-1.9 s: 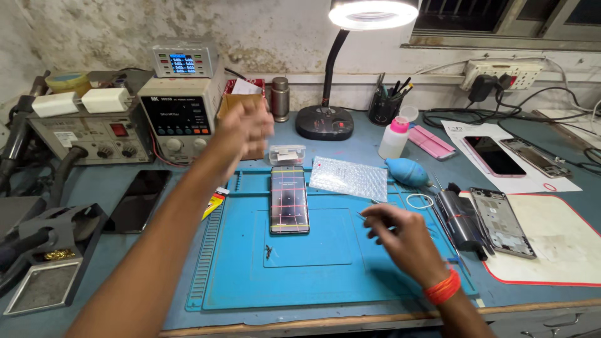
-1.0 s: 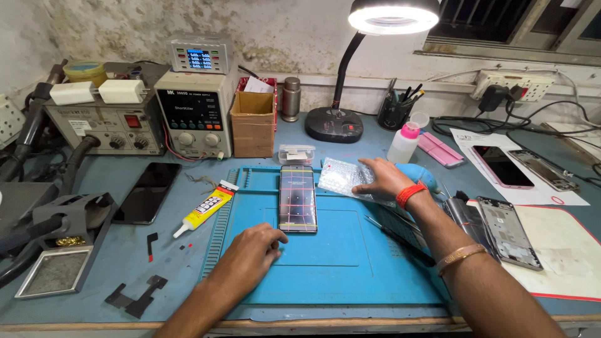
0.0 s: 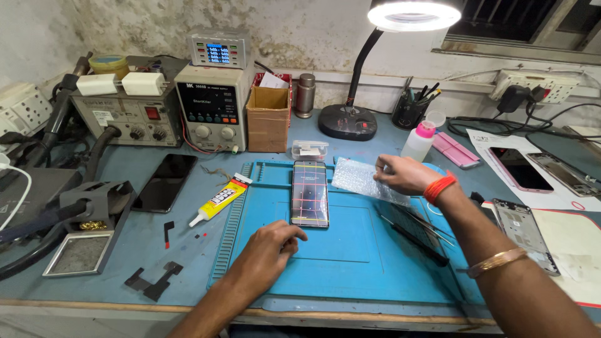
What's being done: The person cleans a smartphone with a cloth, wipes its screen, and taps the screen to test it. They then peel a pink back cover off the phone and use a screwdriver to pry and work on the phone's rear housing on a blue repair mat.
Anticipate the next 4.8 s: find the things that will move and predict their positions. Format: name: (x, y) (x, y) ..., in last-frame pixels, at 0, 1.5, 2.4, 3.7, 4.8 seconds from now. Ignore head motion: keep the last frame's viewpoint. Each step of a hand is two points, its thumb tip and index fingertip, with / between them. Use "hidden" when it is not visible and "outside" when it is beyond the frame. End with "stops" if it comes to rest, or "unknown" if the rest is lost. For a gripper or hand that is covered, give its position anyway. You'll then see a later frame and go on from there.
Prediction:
large black notched sticker: (154, 280) (154, 280) hidden hidden (369, 253)
left hand: (293, 246)/(302, 238) (310, 253)/(313, 244) (225, 317)/(210, 251) (142, 244)/(141, 234) (374, 238)/(380, 218)
right hand: (375, 178)/(383, 175) (365, 252)/(367, 219) (255, 275)/(257, 248) (358, 241)/(354, 225) (388, 255)/(392, 235)

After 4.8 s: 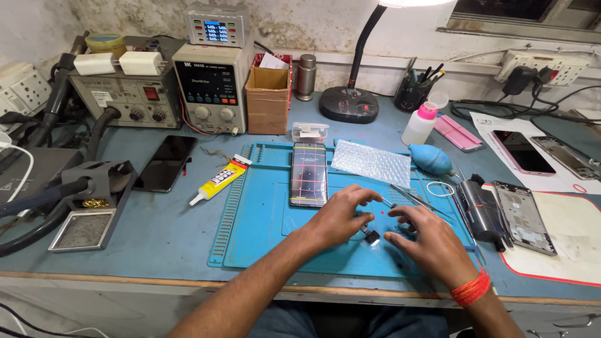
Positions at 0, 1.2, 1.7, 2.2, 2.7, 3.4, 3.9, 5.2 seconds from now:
clear plastic film: (372, 235) (372, 235) (372, 235) (372, 235) (346, 231) (349, 224) (370, 219) (382, 215)
large black notched sticker: (367, 232) (335, 235) (335, 235) (335, 235) (347, 235) (343, 222) (373, 220) (387, 216)
small black strip with red tab: (186, 165) (186, 164) (225, 184) (274, 210) (340, 245) (358, 246) hidden hidden
left hand: (372, 219)/(380, 200) (184, 179)/(186, 167) (188, 171)/(185, 167) (337, 236)/(340, 233) (341, 263)/(344, 220) (350, 227)/(341, 187) (385, 216)/(360, 189) (413, 205)/(401, 201)
right hand: (387, 236)/(391, 216) (363, 246)/(360, 224) (368, 246)/(363, 225) (374, 237)/(374, 220) (353, 262)/(364, 215) (365, 240)/(361, 212) (375, 220)/(367, 208) (406, 195)/(393, 183)

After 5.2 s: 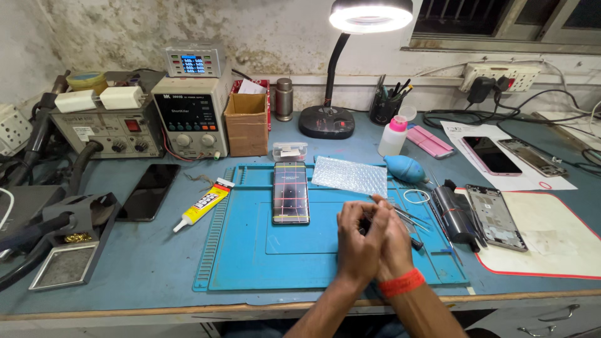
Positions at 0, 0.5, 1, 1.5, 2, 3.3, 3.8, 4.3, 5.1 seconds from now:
smartphone wrapped in rubber bands: (290, 192) (290, 192) (290, 192) (290, 192) (290, 192) (290, 192) (290, 192) (288, 189) (307, 204)
clear plastic film: (365, 225) (360, 217) (347, 214) (320, 201) (130, 323) hidden hidden hidden hidden
large black notched sticker: (363, 226) (356, 216) (339, 213) (318, 201) (120, 315) hidden hidden hidden hidden
left hand: (390, 213)/(379, 210) (376, 205)/(374, 203) (353, 201)/(360, 194) (323, 185)/(325, 181) (160, 299)/(167, 289) outside unknown
right hand: (386, 204)/(374, 194) (417, 201)/(393, 175) (393, 198)/(389, 159) (397, 191)/(362, 175) (400, 198)/(367, 196) (418, 204)/(395, 206) (333, 221)/(338, 196) (277, 212)/(305, 169) (325, 196)/(342, 161)

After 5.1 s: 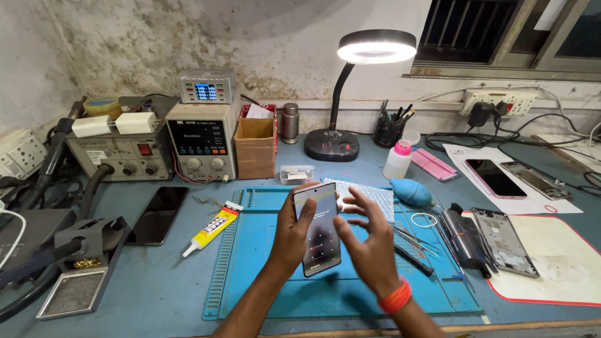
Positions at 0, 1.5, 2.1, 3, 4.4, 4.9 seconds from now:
smartphone wrapped in rubber bands: (317, 229) (320, 234) (317, 236) (314, 233) (308, 230) (305, 232)
left hand: (311, 199)/(318, 186) (305, 206)/(334, 206) (294, 208)/(334, 216) (283, 203)/(325, 201) (266, 201)/(313, 190) (255, 200)/(316, 204)
right hand: (334, 220)/(350, 186) (338, 241)/(339, 202) (329, 257)/(338, 210) (336, 254)/(341, 224) (342, 236)/(345, 223) (336, 275)/(337, 244)

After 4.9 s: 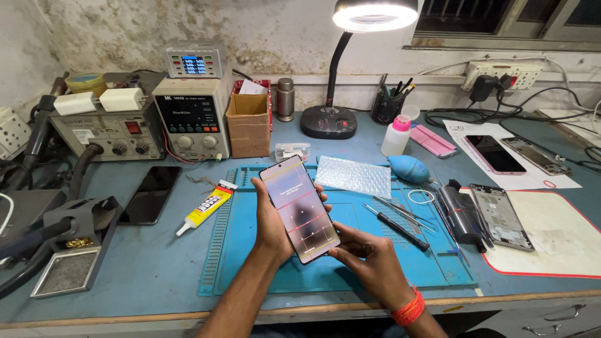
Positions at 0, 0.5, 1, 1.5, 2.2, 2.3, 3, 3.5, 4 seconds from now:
smartphone wrapped in rubber bands: (300, 209) (301, 210) (302, 208) (304, 210) (307, 210) (315, 209) (568, 179) (582, 220) (588, 218)
left hand: (248, 178)/(312, 181) (251, 180)/(314, 185) (255, 180)/(317, 187) (257, 182)/(317, 192) (264, 183)/(312, 175) (275, 186)/(300, 159) (320, 225)/(322, 193) (328, 232)/(328, 201) (338, 200)/(350, 163)
right hand: (332, 252)/(333, 221) (328, 256)/(332, 217) (304, 261)/(329, 209) (305, 264)/(328, 209) (298, 264)/(331, 205) (299, 261)/(331, 203) (540, 210)/(582, 192) (572, 238)/(598, 236) (402, 216)/(409, 201)

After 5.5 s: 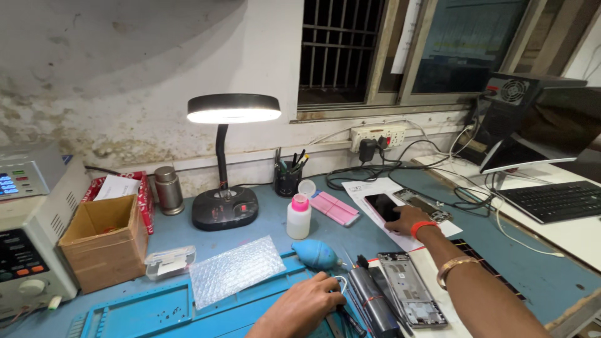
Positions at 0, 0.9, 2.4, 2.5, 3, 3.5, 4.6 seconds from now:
pink smartphone: (385, 208) (271, 314) outside outside outside outside outside
black screwdriver: (349, 319) hidden (337, 321) stops
thin metal pry blade: hidden hidden outside outside outside (327, 310) outside
left hand: (326, 310)/(340, 304) (226, 300)/(268, 274) outside/(215, 307) outside/(218, 312) outside/(199, 315) outside/(206, 311) outside/(198, 305)
right hand: (384, 228)/(393, 208) (321, 299)/(276, 317) outside outside outside/(290, 324) (332, 307)/(345, 295) outside

